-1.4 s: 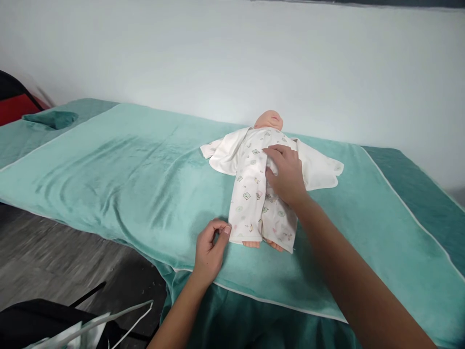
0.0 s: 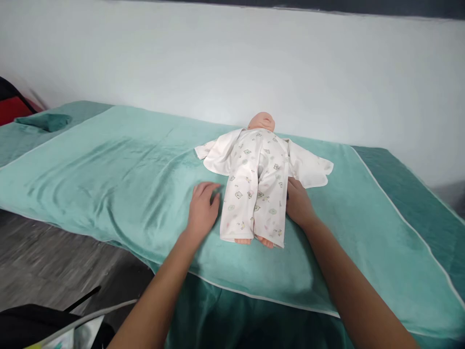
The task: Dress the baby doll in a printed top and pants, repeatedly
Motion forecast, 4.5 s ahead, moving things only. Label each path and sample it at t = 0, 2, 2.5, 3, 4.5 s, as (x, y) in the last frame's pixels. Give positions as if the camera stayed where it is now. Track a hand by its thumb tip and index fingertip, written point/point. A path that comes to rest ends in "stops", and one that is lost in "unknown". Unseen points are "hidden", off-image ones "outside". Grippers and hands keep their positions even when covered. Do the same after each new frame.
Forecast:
white printed baby pants: (255, 199) (264, 189) (261, 198) stops
left hand: (218, 194)/(222, 187) (244, 177)/(243, 180) (238, 182)/(240, 189) (237, 183)/(239, 189) (224, 178)/(232, 177)

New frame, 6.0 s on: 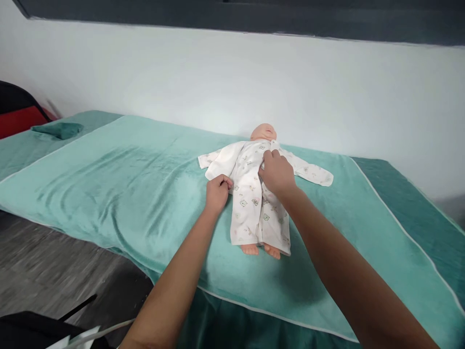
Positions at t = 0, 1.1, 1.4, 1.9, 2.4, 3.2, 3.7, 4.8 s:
right hand: (262, 166)/(263, 160) (267, 170)/(255, 167) (263, 176)/(255, 173) (256, 191)/(264, 198) (259, 234)/(253, 228) (254, 250)/(249, 253) (273, 252)/(272, 241) (273, 185)/(268, 187)

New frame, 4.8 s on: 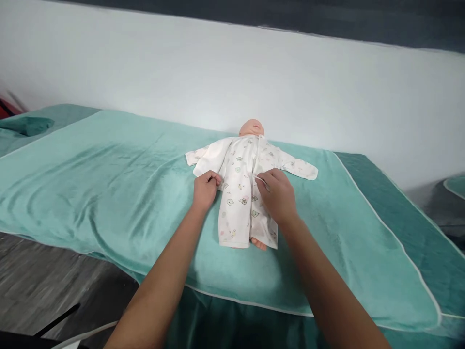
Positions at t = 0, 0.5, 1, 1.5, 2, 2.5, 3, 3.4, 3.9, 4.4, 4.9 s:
left hand: (214, 183)/(221, 181) (215, 182)/(222, 182) (204, 169)/(199, 165) (232, 154)/(230, 158) (261, 177)/(259, 176) (259, 175)/(262, 172) (258, 175)/(262, 175) (257, 175)/(261, 180) (248, 136)/(250, 135) (254, 135)/(253, 137) (255, 130)/(256, 131)
right hand: (261, 180)/(257, 182) (265, 165)/(262, 172) (251, 146)/(252, 138) (253, 146)/(252, 138) (254, 145)/(253, 138) (256, 144)/(253, 138) (246, 155)/(250, 150) (260, 147)/(261, 148) (260, 143)/(264, 144) (261, 133)/(264, 139) (261, 132)/(261, 136)

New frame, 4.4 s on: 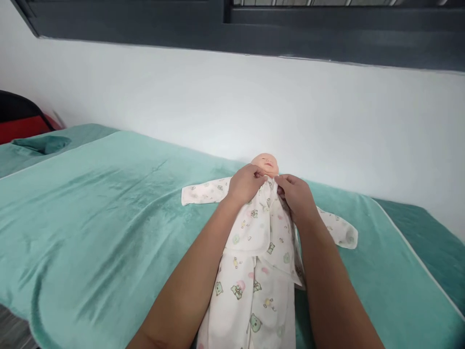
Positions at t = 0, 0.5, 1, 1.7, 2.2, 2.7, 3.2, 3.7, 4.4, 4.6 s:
left hand: (264, 177)/(264, 179) (265, 172)/(267, 174) (265, 174)/(267, 177) (266, 176)/(265, 178) (264, 177)/(264, 179) (262, 177)/(261, 180) (257, 179)/(257, 181) (261, 177)/(265, 177) (262, 181)/(267, 181) (260, 186)/(266, 186)
right hand: (274, 177)/(277, 185) (274, 176)/(273, 180) (274, 176)/(274, 179) (272, 178)/(271, 182) (269, 180)/(267, 182) (267, 181)/(264, 184) (274, 183)/(267, 182) (276, 184)/(263, 184) (280, 188)/(270, 186) (278, 196)/(273, 193)

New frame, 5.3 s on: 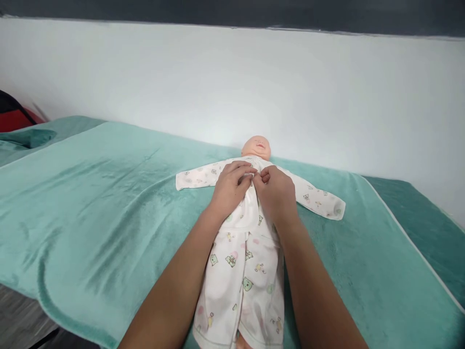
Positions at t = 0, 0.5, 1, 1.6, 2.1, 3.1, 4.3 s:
left hand: (248, 176)/(258, 172) (249, 176)/(258, 171) (254, 172)/(255, 173) (256, 170)/(256, 178) (248, 179)/(252, 182) (258, 191)/(257, 196) (252, 196)/(256, 200)
right hand: (258, 175)/(260, 180) (263, 173)/(262, 173) (260, 173)/(260, 171) (255, 179)/(255, 170) (253, 190)/(263, 183) (260, 186)/(266, 202) (260, 186)/(262, 194)

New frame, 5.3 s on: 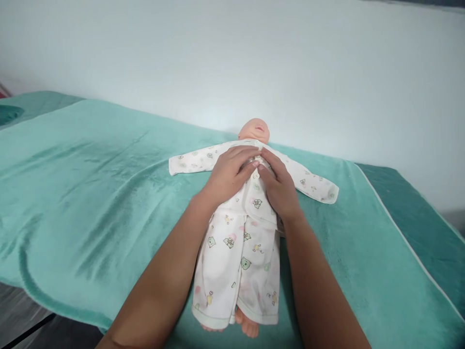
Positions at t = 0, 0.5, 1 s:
left hand: (257, 160)/(265, 154) (253, 148)/(260, 142) (218, 165)/(218, 153)
right hand: (259, 165)/(256, 150) (256, 152)/(250, 145) (282, 172)/(285, 161)

